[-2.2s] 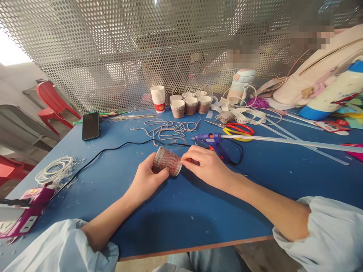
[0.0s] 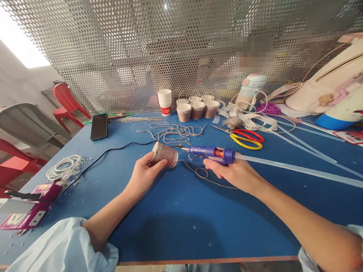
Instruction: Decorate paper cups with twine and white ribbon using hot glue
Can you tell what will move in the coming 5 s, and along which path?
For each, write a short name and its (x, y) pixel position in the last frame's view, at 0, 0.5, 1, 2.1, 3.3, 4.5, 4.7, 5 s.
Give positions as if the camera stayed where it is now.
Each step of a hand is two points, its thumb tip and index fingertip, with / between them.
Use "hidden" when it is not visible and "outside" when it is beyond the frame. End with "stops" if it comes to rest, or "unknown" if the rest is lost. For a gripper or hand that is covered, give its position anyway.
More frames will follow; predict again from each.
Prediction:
blue hot glue gun: (214, 155) (208, 164) (207, 166) (208, 167) stops
right hand: (204, 160)/(210, 169) (198, 168)/(205, 178) (198, 171)/(207, 177) (198, 173)/(207, 179) (197, 173)/(205, 180) stops

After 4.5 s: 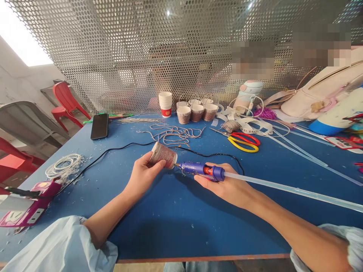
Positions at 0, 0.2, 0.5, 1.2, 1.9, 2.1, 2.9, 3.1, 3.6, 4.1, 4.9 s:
twine-wrapped paper cup: (164, 156) (165, 156) (165, 155) (165, 156) (166, 157) (166, 157) (158, 155) (156, 155) (158, 157) (160, 159) (159, 163)
blue hot glue gun: (204, 171) (208, 168) (206, 169) (213, 161) (212, 149) (212, 149) (214, 153) stops
left hand: (166, 161)/(163, 164) (166, 161)/(164, 163) (166, 161)/(164, 163) (166, 163)/(163, 163) (166, 163)/(165, 164) (166, 162)/(165, 163) (160, 160)/(160, 161) (157, 159)/(157, 160) (159, 161)/(161, 162) (160, 163)/(160, 163) (161, 168)/(160, 164)
right hand: (195, 176)/(201, 182) (197, 173)/(203, 180) (196, 174)/(204, 182) (200, 167)/(212, 180) (205, 151)/(207, 160) (204, 150)/(208, 156) (172, 165)/(175, 157) (169, 166)/(173, 160) (172, 160)/(174, 162) (175, 157)/(176, 161) (174, 160)/(176, 162)

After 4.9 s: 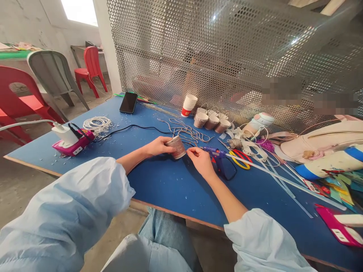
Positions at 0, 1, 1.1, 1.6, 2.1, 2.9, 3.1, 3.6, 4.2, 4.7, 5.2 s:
twine-wrapped paper cup: (177, 147) (178, 144) (178, 143) (175, 135) (174, 135) (169, 138) (168, 137) (165, 136) (163, 136) (162, 135) (160, 130)
red and yellow scissors: (235, 155) (235, 155) (235, 155) (235, 155) (235, 155) (235, 155) (235, 155) (236, 154) (234, 155) (243, 162) (254, 229)
left hand: (178, 151)/(176, 149) (174, 149)/(174, 146) (177, 148)/(177, 145) (177, 142)/(177, 138) (176, 141)/(176, 138) (166, 144)/(172, 142) (165, 141)/(171, 139) (166, 139)/(170, 135) (156, 121)/(157, 127) (159, 142)/(162, 140) (159, 138)/(155, 140)
right hand: (186, 150)/(186, 153) (191, 157)/(189, 158) (189, 158)/(187, 159) (206, 164)/(210, 174) (216, 167)/(226, 177) (208, 170)/(217, 178) (209, 171)/(215, 179) (235, 162)/(233, 159) (234, 155)/(234, 152) (243, 162)/(246, 165) (250, 233)/(237, 209)

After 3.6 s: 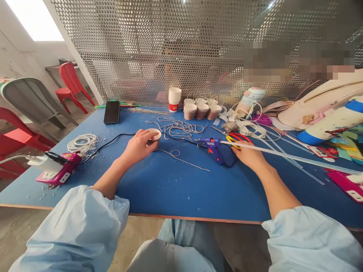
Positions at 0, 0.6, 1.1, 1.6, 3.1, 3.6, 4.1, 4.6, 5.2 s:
twine-wrapped paper cup: (154, 139) (151, 140) (151, 139) (146, 135) (146, 150) (155, 147) (163, 142) (159, 141) (162, 143)
blue hot glue gun: (216, 147) (216, 147) (216, 147) (216, 147) (216, 147) (216, 147) (215, 144) (212, 145) (199, 163)
red and yellow scissors: (234, 138) (232, 140) (243, 145) (268, 217) (197, 168) (200, 172) (202, 167) stops
left hand: (155, 142)/(159, 136) (140, 126)/(142, 132) (150, 147)/(153, 144) (148, 143)/(143, 147) (147, 160)/(143, 160) (155, 156)/(152, 149) (159, 153)/(160, 145) (159, 150)/(159, 145) (160, 151)/(159, 148)
right hand: (234, 146)/(232, 144) (231, 139)/(231, 136) (241, 145)/(246, 148) (261, 222)/(244, 197) (191, 170)/(191, 161) (196, 169)/(197, 169) (214, 152)/(216, 153) (205, 149)/(206, 150) (189, 166)/(196, 171)

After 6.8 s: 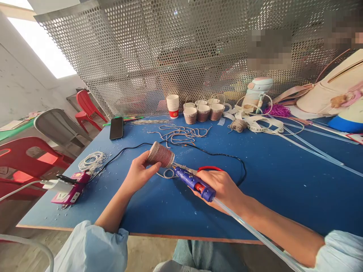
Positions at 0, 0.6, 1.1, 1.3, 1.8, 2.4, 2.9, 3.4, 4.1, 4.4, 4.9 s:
twine-wrapped paper cup: (162, 155) (161, 156) (161, 157) (161, 158) (161, 163) (161, 163) (163, 166) (164, 169) (167, 167) (166, 168) (159, 163)
blue hot glue gun: (196, 184) (196, 186) (200, 178) (208, 158) (219, 144) (218, 150) stops
left hand: (162, 164)/(158, 163) (162, 164)/(158, 163) (161, 164)/(158, 161) (160, 164)/(159, 160) (162, 167)/(159, 164) (161, 167)/(159, 164) (163, 170)/(161, 169) (164, 172)/(162, 169) (165, 177)/(164, 175) (165, 177)/(162, 174) (160, 164)/(158, 162)
right hand: (197, 184)/(197, 186) (196, 186)/(197, 187) (195, 181)/(198, 180) (199, 162)/(205, 169) (212, 145)/(214, 150) (235, 167)/(239, 165) (177, 175)/(174, 176) (178, 176)/(176, 180) (182, 173)/(184, 180) (186, 167)/(188, 173) (202, 163)/(202, 169)

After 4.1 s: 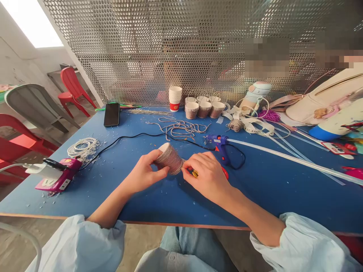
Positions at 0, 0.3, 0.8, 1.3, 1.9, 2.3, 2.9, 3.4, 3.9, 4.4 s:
twine-wrapped paper cup: (170, 159) (169, 159) (163, 154) (165, 156) (163, 157) (163, 156) (167, 153) (172, 157) (172, 156) (166, 152)
left hand: (168, 168)/(167, 166) (168, 167)/(164, 165) (163, 154)/(161, 153) (165, 155)/(163, 153) (163, 155)/(163, 151) (162, 156)/(162, 151) (168, 161)/(164, 161) (172, 166)/(164, 168) (173, 164)/(169, 161) (164, 156)/(164, 146)
right hand: (186, 165)/(187, 172) (190, 159)/(191, 165) (207, 156)/(205, 163) (204, 166)/(198, 166) (184, 168)/(169, 158) (186, 168)/(173, 156) (180, 161)/(179, 163) (185, 157)/(185, 168) (191, 154)/(186, 165) (191, 167)/(189, 170)

